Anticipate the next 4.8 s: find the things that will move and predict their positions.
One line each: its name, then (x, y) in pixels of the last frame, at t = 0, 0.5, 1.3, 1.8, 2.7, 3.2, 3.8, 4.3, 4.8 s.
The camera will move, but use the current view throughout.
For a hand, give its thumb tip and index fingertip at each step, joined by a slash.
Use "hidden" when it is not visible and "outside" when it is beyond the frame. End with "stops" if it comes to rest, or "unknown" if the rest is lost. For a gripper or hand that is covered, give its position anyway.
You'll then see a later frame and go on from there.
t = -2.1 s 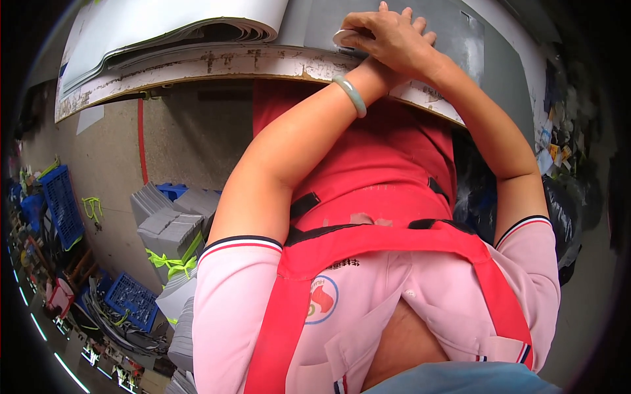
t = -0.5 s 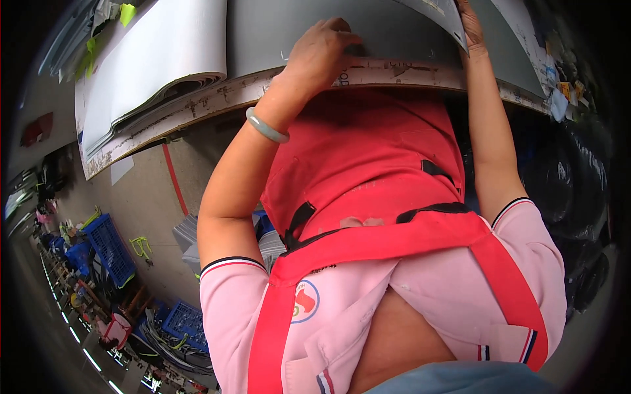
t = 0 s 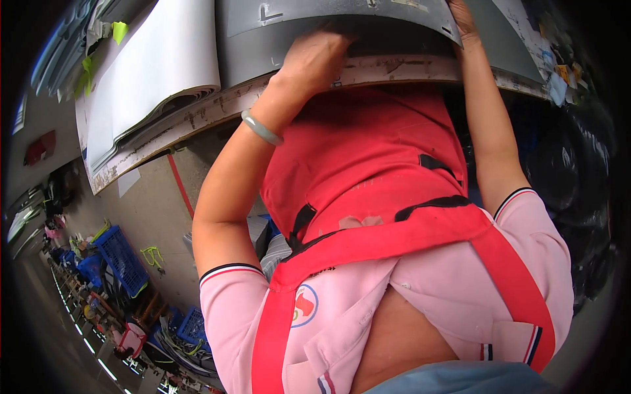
dark gray slotted template: (345, 8) (293, 17) (337, 47) (354, 29) (331, 22) (328, 29) (319, 24) (327, 25) (327, 25)
round white chalk: hidden outside (432, 7) (445, 7) hidden hidden hidden outside (414, 43)
gray sheet with white backing: (365, 41) outside (170, 32) (160, 69) (155, 75) stops
left hand: (343, 58)/(352, 41) outside (86, 52)/(89, 49) (115, 141)/(119, 149) (285, 73)/(280, 62) (284, 74)/(281, 66) (281, 74)/(278, 68) (359, 28)/(352, 26) (356, 25)/(354, 11)
right hand: outside outside (443, 11)/(421, 6) (442, 6)/(413, 2) outside outside/(413, 2) outside outside (416, 43)/(412, 37)

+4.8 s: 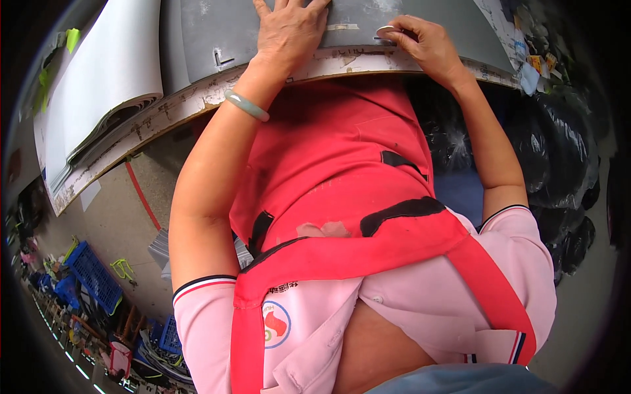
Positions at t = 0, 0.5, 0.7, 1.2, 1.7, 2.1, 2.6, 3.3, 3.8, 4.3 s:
round white chalk: (386, 33) (396, 30) (397, 31) outside outside outside outside outside (233, 45) (230, 42)
left hand: (325, 12)/outside (325, 11)/outside (324, 9)/outside (323, 19)/(329, 3) (324, 18)/(326, 4) (323, 16)/(327, 1) (332, 18)/(331, 3) (331, 17)/(329, 1) (331, 9)/outside (342, 18)/outside
right hand: (389, 33)/(385, 27) (390, 29)/(394, 26) (392, 23)/(394, 21) outside outside outside outside outside (223, 41)/(230, 38) (224, 43)/(229, 32)

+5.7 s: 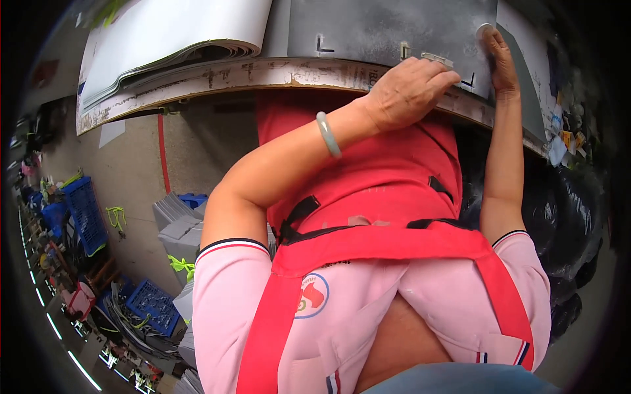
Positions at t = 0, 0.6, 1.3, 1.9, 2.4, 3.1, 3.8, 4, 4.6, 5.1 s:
dark gray slotted template: (394, 20) (404, 26) (385, 25) (380, 28) (379, 30) (375, 31) (407, 3) (413, 15) (437, 17) (415, 23)
round white chalk: (485, 33) hidden hidden hidden hidden hidden (517, 58) (513, 64) (506, 63) (494, 45)
gray sheet with white backing: (527, 98) (415, 60) (407, 63) (403, 64) (403, 66) (398, 66) (535, 85) (528, 49) (171, 14) (189, 16)
left hand: (432, 79)/(444, 68) (392, 69)/(391, 54) (372, 61)/(374, 55) (366, 62)/(370, 54) (380, 67)/(379, 58) (379, 62)/(384, 55) (488, 73)/(493, 62) (476, 35)/(478, 25) (92, 53)/(78, 66) (116, 45)/(97, 46)
right hand: (484, 34)/(478, 30) (532, 36)/(520, 19) (513, 36)/(495, 21) (508, 36)/(486, 20) (511, 40)/(492, 25) (499, 32)/(476, 19) (527, 66)/(514, 47) (519, 70)/(509, 54) (508, 66)/(496, 52) (494, 48)/(482, 39)

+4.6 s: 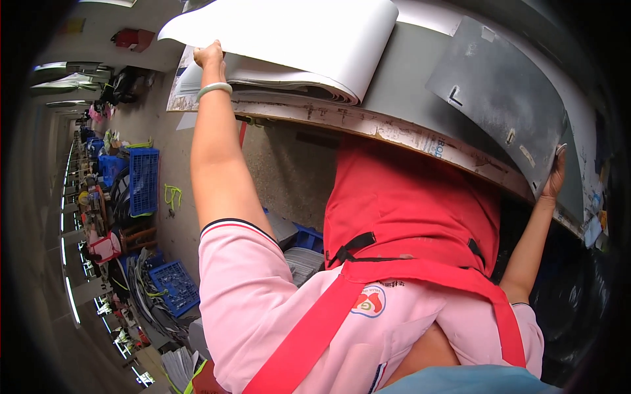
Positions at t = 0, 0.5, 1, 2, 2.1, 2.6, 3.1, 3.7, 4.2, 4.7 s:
dark gray slotted template: (508, 98) (492, 104) (463, 107) (449, 99) (451, 99) (450, 103) (457, 102) stops
round white chalk: (561, 149) (551, 129) hidden hidden hidden hidden hidden (509, 158) (516, 164) (522, 87)
gray sheet with white backing: (296, 39) (312, 49) stops
left hand: (219, 40)/(203, 45) (245, 45)/(228, 38) (414, 120)/(414, 109) (407, 120)/(405, 113) (407, 120)/(406, 112) (410, 120)/(409, 110) (484, 123)/(482, 120) (485, 122)/(489, 110) (487, 121)/(492, 110) (479, 129)/(487, 117)
right hand: (562, 151)/(554, 137) (551, 132)/(543, 123) (532, 114)/(534, 120) (523, 114)/(524, 119) (524, 115)/(525, 120) (522, 115)/(525, 121) (534, 121)/(536, 129) (508, 160)/(511, 155) (515, 154)/(517, 152) (520, 84)/(522, 86)

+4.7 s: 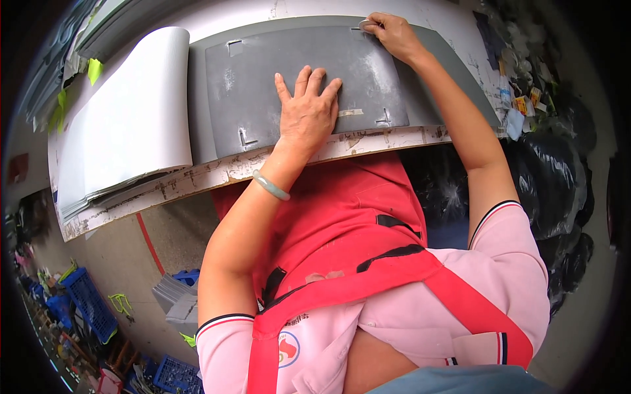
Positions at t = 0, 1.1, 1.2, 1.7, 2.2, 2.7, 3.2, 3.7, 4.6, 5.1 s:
dark gray slotted template: (304, 81) (304, 81) (304, 81) (304, 81) (304, 81) (304, 81) (304, 81) (304, 81) (323, 63) (322, 65)
round white chalk: (368, 26) (296, 18) (263, 31) (245, 31) (251, 40) (259, 125) (251, 129) (345, 46) hidden hidden
gray sheet with white backing: (422, 97) (422, 97) (422, 97) (422, 97) (422, 97) (422, 97) (422, 97) (422, 97) (339, 107) (333, 104)
left hand: (334, 99)/(337, 82) (337, 95)/(340, 78) (341, 96)/(343, 78) (343, 95)/(342, 78) (346, 93)/(347, 74) (348, 96)/(342, 74) (343, 93)/(338, 72) (347, 85)/(347, 72) (313, 134)/(318, 117) (310, 119)/(309, 111)
right hand: (364, 23)/(367, 24) (295, 20)/(299, 20) (261, 31)/(264, 27) (241, 32)/(250, 27) (243, 39)/(249, 39) (250, 119)/(256, 117) (248, 134)/(250, 120) (338, 47)/(342, 46) (423, 28)/(402, 19) (435, 37)/(414, 26)

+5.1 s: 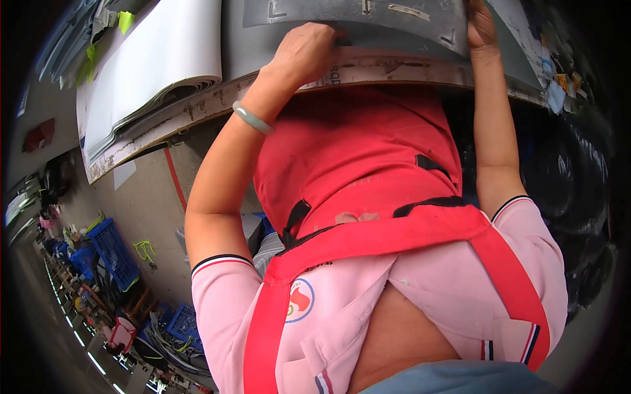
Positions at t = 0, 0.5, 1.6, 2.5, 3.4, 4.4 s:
dark gray slotted template: (360, 10) outside outside (425, 12) outside outside
round white chalk: hidden hidden outside (495, 3) (517, 8) outside
gray sheet with white backing: (370, 41) (274, 46) (158, 62) (157, 63) (157, 63) hidden
large white sheet: hidden (425, 51) (425, 51) (425, 51) (272, 25) (185, 51)
left hand: (345, 49)/(345, 42) outside (102, 123)/(90, 140) (295, 54)/(295, 35) outside (113, 115)/(112, 126)
right hand: outside (517, 4)/outside (500, 7)/outside (498, 1)/outside (522, 18)/(505, 2) outside

